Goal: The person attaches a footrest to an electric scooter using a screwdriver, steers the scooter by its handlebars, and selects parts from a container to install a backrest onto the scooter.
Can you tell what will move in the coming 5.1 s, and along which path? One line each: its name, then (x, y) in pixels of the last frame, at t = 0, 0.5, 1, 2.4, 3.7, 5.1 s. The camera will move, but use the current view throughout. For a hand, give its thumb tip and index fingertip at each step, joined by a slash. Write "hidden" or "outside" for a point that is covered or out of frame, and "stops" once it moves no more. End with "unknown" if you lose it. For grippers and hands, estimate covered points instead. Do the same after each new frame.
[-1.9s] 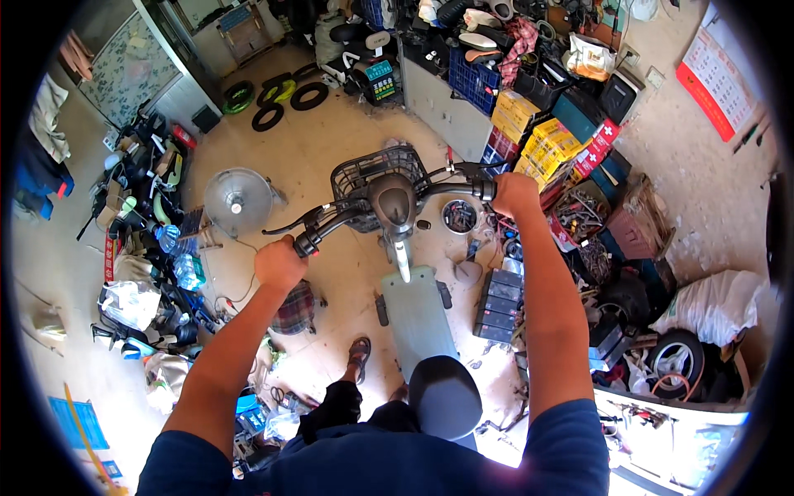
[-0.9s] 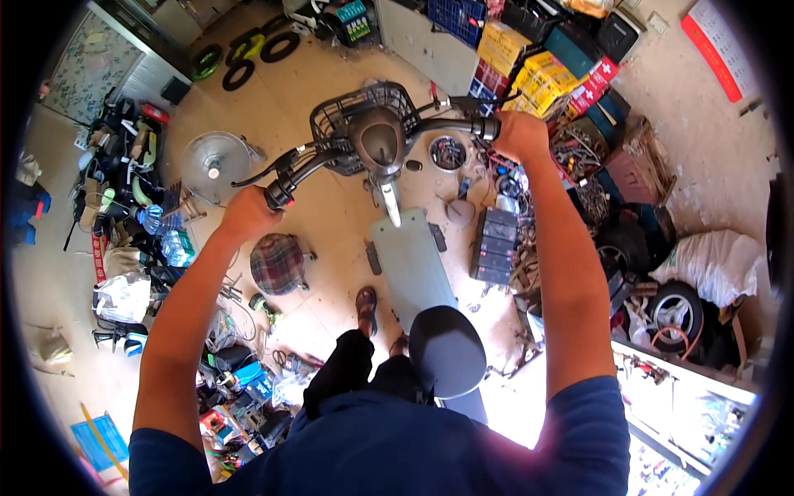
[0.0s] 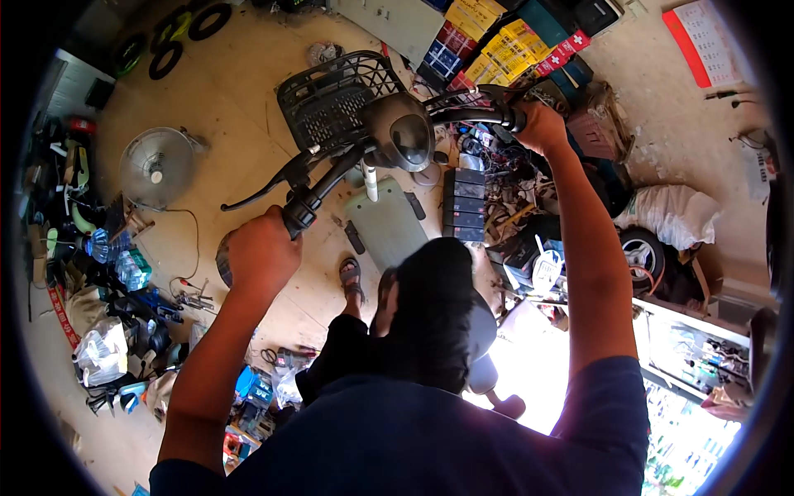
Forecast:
grey-green electric scooter: (387, 223) (368, 218) (404, 204) (436, 250) (427, 260) (372, 248)
left hand: (298, 233)/(280, 228) (306, 242)/(288, 232) (287, 232)/(277, 228) (278, 216)/(266, 215) (279, 218)/(269, 218) (280, 220)/(272, 224)
right hand: (516, 128)/(516, 112) (518, 133)/(522, 122) (514, 131)/(515, 122) (509, 109)/(505, 102) (509, 109)/(508, 98) (514, 116)/(517, 106)

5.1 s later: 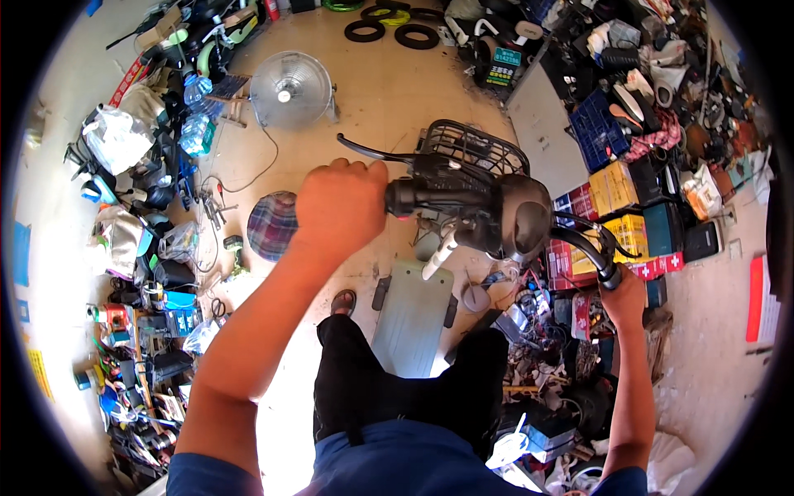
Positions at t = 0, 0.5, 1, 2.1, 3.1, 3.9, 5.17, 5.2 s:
grey-green electric scooter: (414, 298) (481, 336) (497, 347) (496, 343) (377, 299) (397, 305) (364, 291) (364, 291)
wooden-handled hammer: hidden hidden hidden hidden (486, 378) (507, 384) (422, 273) (421, 273)
left hand: (370, 195)/(363, 190) (370, 189)/(363, 179) (367, 191)/(355, 180) (367, 191)/(356, 178) (259, 133)/(250, 131) (228, 149)/(227, 120) (386, 222)/(375, 208) (385, 222)/(374, 207)
right hand: (604, 280)/(612, 273) (601, 282)/(604, 273) (602, 274)/(601, 267) (606, 279)/(607, 270) (475, 381)/(476, 386) (501, 383)/(496, 387) (417, 275)/(425, 269) (416, 274)/(423, 270)

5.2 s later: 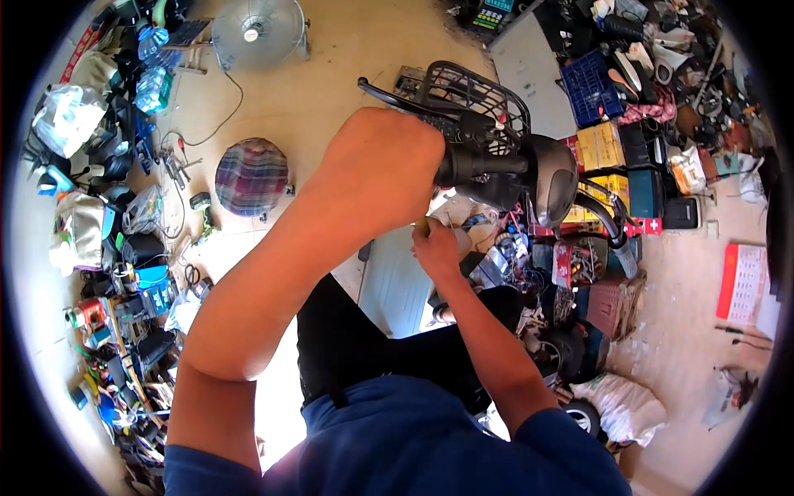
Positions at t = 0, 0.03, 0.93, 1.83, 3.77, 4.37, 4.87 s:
grey-green electric scooter: (399, 267) (399, 266) (431, 252) (439, 267) (493, 257) (501, 282) (466, 310)
wooden-handled hammer: (424, 226) (423, 225) (440, 196) (434, 206) hidden hidden hidden
left hand: (422, 185)/(409, 167) (421, 184)/(408, 167) (418, 179)/(408, 162) (410, 181)/(400, 164) (381, 172)/(375, 154) (399, 163)/(388, 143) (389, 155)/(378, 148)
right hand: (420, 228)/(426, 221) (418, 227)/(424, 222) (428, 213)/(431, 214) (424, 213)/(425, 209) (609, 304)/(610, 300) (597, 249)/(604, 238) (603, 231)/(606, 221)

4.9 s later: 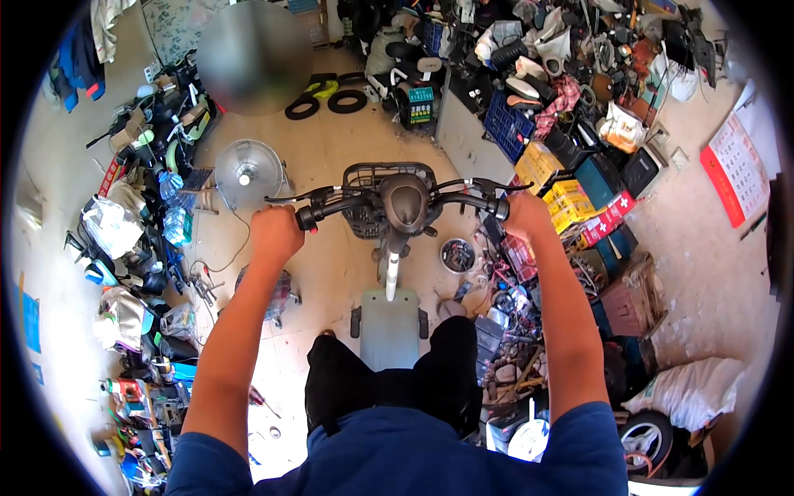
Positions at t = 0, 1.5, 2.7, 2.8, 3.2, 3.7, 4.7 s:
grey-green electric scooter: (390, 322) (405, 326) (377, 298) (367, 285) (335, 251) (340, 258) (370, 327)
left hand: (298, 224)/(290, 221) (297, 217)/(289, 214) (306, 237)/(298, 228) (310, 239)/(300, 230) (298, 239)/(295, 235) (304, 239)/(303, 234) (303, 239)/(311, 229)
right hand: (508, 220)/(509, 211) (508, 223)/(508, 214) (510, 227)/(518, 217) (514, 230)/(522, 221) (522, 245)/(529, 235) (543, 257)/(547, 250) (318, 438)/(339, 437)

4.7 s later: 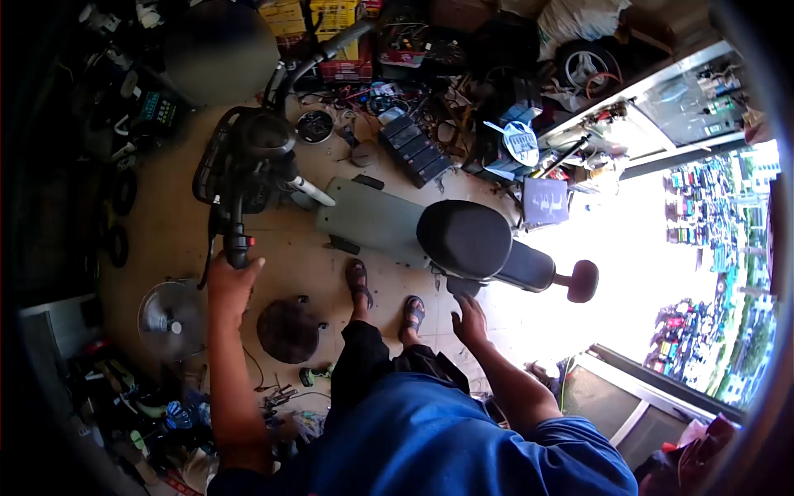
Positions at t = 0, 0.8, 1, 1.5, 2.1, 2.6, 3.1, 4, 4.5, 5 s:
grey-green electric scooter: (370, 221) (401, 256) (398, 259) (383, 259) (404, 267) (381, 247) (381, 233) (399, 212) (395, 243) (358, 249)
left hand: (260, 261)/(250, 249) (309, 223)/(294, 205) (310, 219)/(297, 202) (321, 220)/(303, 205) (331, 214)/(322, 210) (307, 237)/(301, 236) (319, 240)/(314, 242) (297, 244)/(293, 248) (245, 288)/(246, 301) (222, 336)/(222, 345)
right hand: (454, 314)/(457, 295) (472, 413)/(476, 409) (471, 418)/(476, 415) (462, 411)/(468, 407) (522, 344)/(532, 338) (573, 272)/(582, 268) (556, 250)/(565, 246) (567, 289)/(573, 288) (535, 280)/(545, 286) (504, 280)/(523, 281)

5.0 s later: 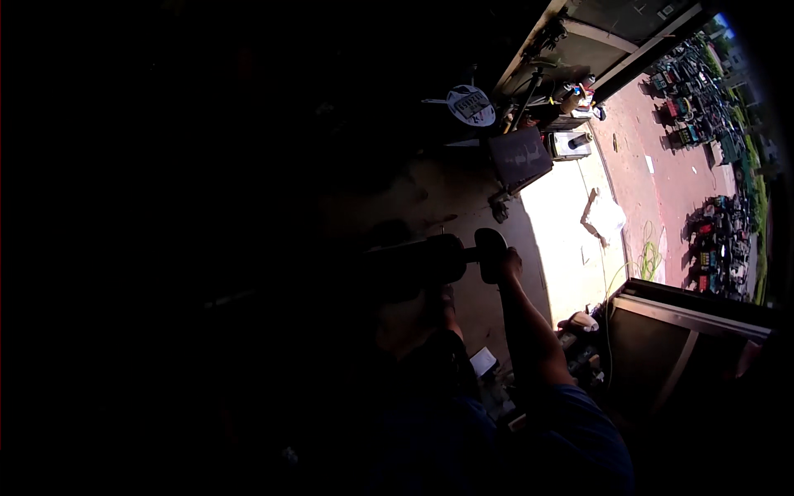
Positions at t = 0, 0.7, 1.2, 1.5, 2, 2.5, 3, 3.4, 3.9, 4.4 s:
grey-green electric scooter: (316, 283) (306, 277) (314, 275) (317, 272) (348, 263) (367, 266) (358, 262) (342, 258) (339, 265) (324, 282)
left hand: (235, 392)/(238, 398) (243, 417)/(243, 422) (250, 438)/(249, 442) (255, 449)/(251, 451) (276, 440)/(267, 439) (283, 453)/(266, 449) (258, 446)/(247, 446) (226, 407)/(219, 402) (222, 388)/(215, 391) (222, 368)/(213, 369)
right hand: (483, 261)/(506, 255) (478, 279)/(499, 277) (491, 278)/(506, 270) (513, 277)/(527, 272) (558, 257)/(575, 261) (578, 282)/(585, 279) (581, 277)/(586, 271) (568, 252)/(580, 246) (560, 242)/(573, 234) (542, 233)/(558, 222)

